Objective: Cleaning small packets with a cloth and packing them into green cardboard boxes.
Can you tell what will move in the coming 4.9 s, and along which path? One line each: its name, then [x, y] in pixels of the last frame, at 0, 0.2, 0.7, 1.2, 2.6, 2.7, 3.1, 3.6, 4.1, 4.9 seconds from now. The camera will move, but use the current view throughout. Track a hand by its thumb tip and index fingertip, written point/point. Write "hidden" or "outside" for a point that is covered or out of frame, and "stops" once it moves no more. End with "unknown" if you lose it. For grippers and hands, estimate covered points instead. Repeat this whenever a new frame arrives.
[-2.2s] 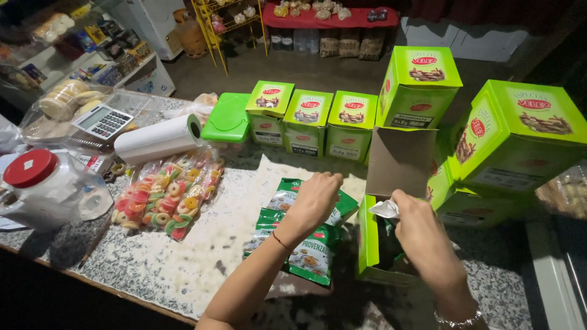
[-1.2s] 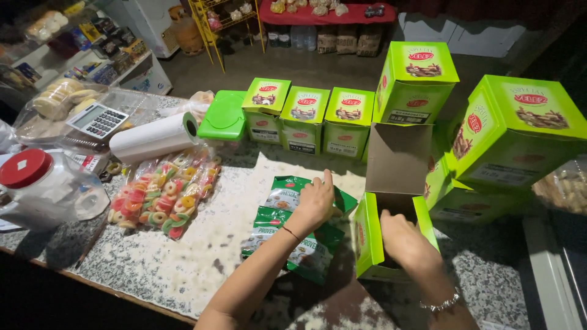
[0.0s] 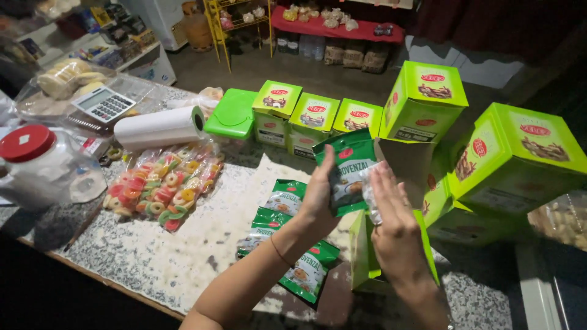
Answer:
white wiping cloth: [371, 194] [349, 195] [369, 188] [372, 199] [360, 185] [377, 177] [378, 175] [375, 182] [353, 185] [366, 178]
green Provenzal seasoning packet: [349, 171] [352, 168] [340, 160] [350, 166] [388, 176] [398, 173] [404, 172] [364, 175] [365, 164] [350, 164]
left hand: [334, 145]/[354, 164] [319, 151]/[344, 164] [310, 140]/[362, 146] [319, 135]/[365, 151] [338, 158]/[387, 156] [348, 163]/[392, 166] [347, 157]/[394, 161] [343, 156]/[384, 147] [328, 148]/[382, 159] [317, 143]/[377, 164]
right hand: [397, 223]/[375, 170] [367, 232]/[339, 186] [390, 218]/[363, 175] [361, 205]/[348, 177] [337, 250]/[351, 179] [345, 241]/[366, 172] [345, 238]/[369, 168] [343, 229]/[376, 166] [332, 238]/[353, 176] [328, 223]/[371, 172]

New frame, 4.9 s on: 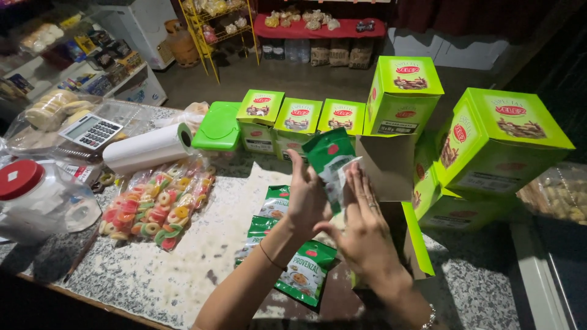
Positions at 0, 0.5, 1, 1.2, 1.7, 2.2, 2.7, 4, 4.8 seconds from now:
white wiping cloth: [348, 177] [419, 192] [403, 196] [432, 178] [341, 186] [343, 187] [365, 170] [388, 193] [424, 226]
green Provenzal seasoning packet: [330, 165] [372, 166] [344, 166] [336, 162] [348, 166] [352, 170] [346, 183] [365, 169] [399, 236]
left hand: [295, 148]/[357, 163] [353, 174]/[338, 144] [321, 157]/[339, 149] [312, 152]/[334, 143] [311, 152]/[344, 179] [300, 152]/[350, 140] [326, 160]/[376, 164] [330, 164]/[334, 131] [370, 217]/[361, 210]
right hand: [314, 226]/[352, 170] [400, 183]/[407, 197] [418, 177]/[427, 184] [437, 173]/[443, 170] [311, 242]/[316, 188] [312, 254]/[321, 185] [335, 226]/[357, 160] [378, 197]/[384, 182] [407, 232]/[412, 223]

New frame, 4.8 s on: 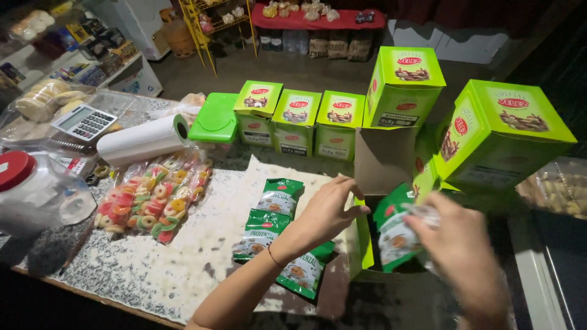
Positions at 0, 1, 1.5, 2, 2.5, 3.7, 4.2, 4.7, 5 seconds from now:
white wiping cloth: [424, 220] [430, 200] [406, 193] [377, 198] [397, 175] [357, 177] [379, 181] [360, 192] [362, 195]
green Provenzal seasoning packet: [399, 229] [382, 248] stops
green Provenzal seasoning packet: [305, 268] [300, 264] [313, 237] [343, 195] [357, 182] [335, 157] [337, 163] [339, 163] [344, 162]
left hand: [369, 210]/[361, 203] [326, 243]/[312, 233] [308, 213]/[319, 211] [336, 166]/[349, 160] [345, 153]/[355, 163] [318, 142]/[345, 149] [315, 141]/[345, 152] [311, 143]/[355, 152] [321, 144]/[356, 160]
right hand: [406, 225]/[411, 217] [441, 185]/[459, 180] [422, 197]/[408, 180] [358, 192]/[361, 169] [378, 182]/[390, 155] [337, 206]/[341, 167] [393, 200]/[361, 169] [368, 215]/[340, 186] [370, 215]/[337, 187]

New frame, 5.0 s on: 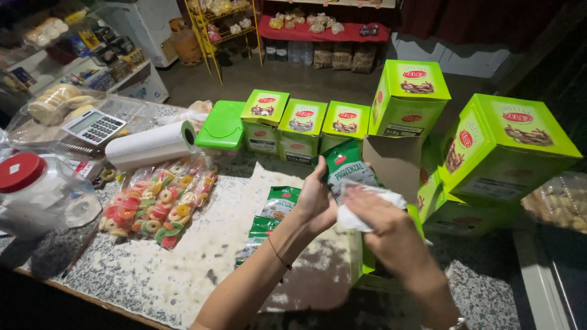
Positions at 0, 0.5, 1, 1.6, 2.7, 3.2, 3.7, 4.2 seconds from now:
white wiping cloth: [367, 205] [402, 182] [366, 190] [365, 195] [374, 183] [364, 193] [388, 230] [397, 226]
green Provenzal seasoning packet: [351, 172] [358, 179] [352, 174] [358, 174] [358, 189] [352, 176] [373, 181] [362, 176]
left hand: [327, 154]/[361, 170] [331, 157]/[367, 166] [333, 152]/[380, 170] [327, 156]/[372, 170] [334, 154]/[382, 170] [322, 157]/[357, 147] [372, 177]/[371, 166] [355, 165]/[366, 168]
right hand: [375, 225]/[342, 196] [426, 212]/[403, 167] [382, 221]/[356, 173] [376, 226]/[348, 180] [377, 211]/[362, 171] [337, 215]/[368, 173] [400, 232]/[384, 198] [377, 204]/[385, 199]

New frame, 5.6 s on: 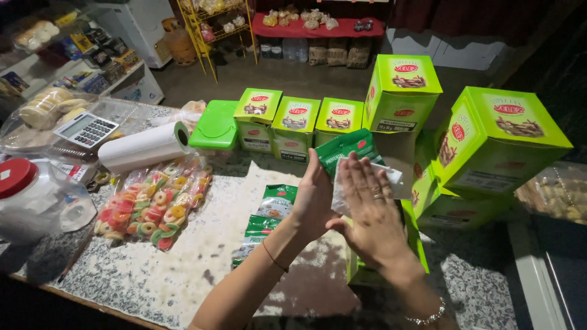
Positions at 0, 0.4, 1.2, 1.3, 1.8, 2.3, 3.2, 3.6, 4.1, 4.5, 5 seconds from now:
white wiping cloth: [365, 185] [365, 188] [374, 178] [377, 179] [422, 210] [460, 232] [373, 243] [421, 204] [414, 202] [406, 190] [358, 178]
green Provenzal seasoning packet: [349, 160] [372, 167] [362, 167] [367, 166] [383, 183] [420, 210] [371, 247] [370, 248] [370, 248] [370, 248] hidden
green Provenzal seasoning packet: [255, 238] [255, 238] [255, 238] [255, 238] [255, 238] [255, 238] [255, 238] [255, 250] [277, 225] [338, 172] [335, 175]
left hand: [311, 156]/[337, 151] [323, 154]/[362, 164] [323, 163]/[365, 144] [341, 164]/[361, 143] [365, 185]/[363, 169] [366, 203]/[365, 193] [350, 197]/[361, 181] [280, 241]/[270, 206] [274, 241]/[258, 199] [339, 165]/[343, 155] [330, 150]/[340, 166]
right hand: [321, 230]/[342, 165] [315, 245]/[333, 171] [357, 199]/[385, 157] [361, 200]/[380, 160] [396, 198]/[405, 184] [438, 208]/[455, 193] [393, 240]/[364, 226] [423, 197]/[421, 174] [426, 192]/[419, 180] [405, 176]/[419, 176] [360, 199]/[344, 169]

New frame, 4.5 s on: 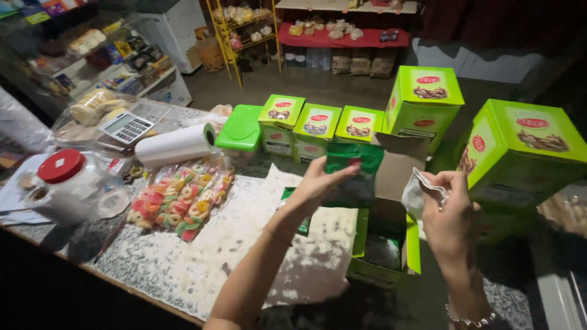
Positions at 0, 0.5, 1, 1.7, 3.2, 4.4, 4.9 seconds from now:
white wiping cloth: [420, 197] [373, 183] [364, 181] [376, 190] [367, 180] [390, 176] [394, 178]
green Provenzal seasoning packet: [352, 174] [352, 178] [339, 174] [335, 167] [352, 165] hidden [356, 180]
left hand: [355, 170]/[359, 161] [347, 155]/[357, 172] [344, 155]/[367, 174] [320, 149]/[356, 152] [319, 150]/[379, 165] [339, 157]/[393, 169] [363, 166]/[394, 157]
right hand: [420, 184]/[434, 184] [374, 204]/[360, 174] [360, 199]/[355, 170] [381, 211]/[361, 179] [326, 240]/[337, 181] [342, 240]/[364, 170] [355, 212]/[388, 163]

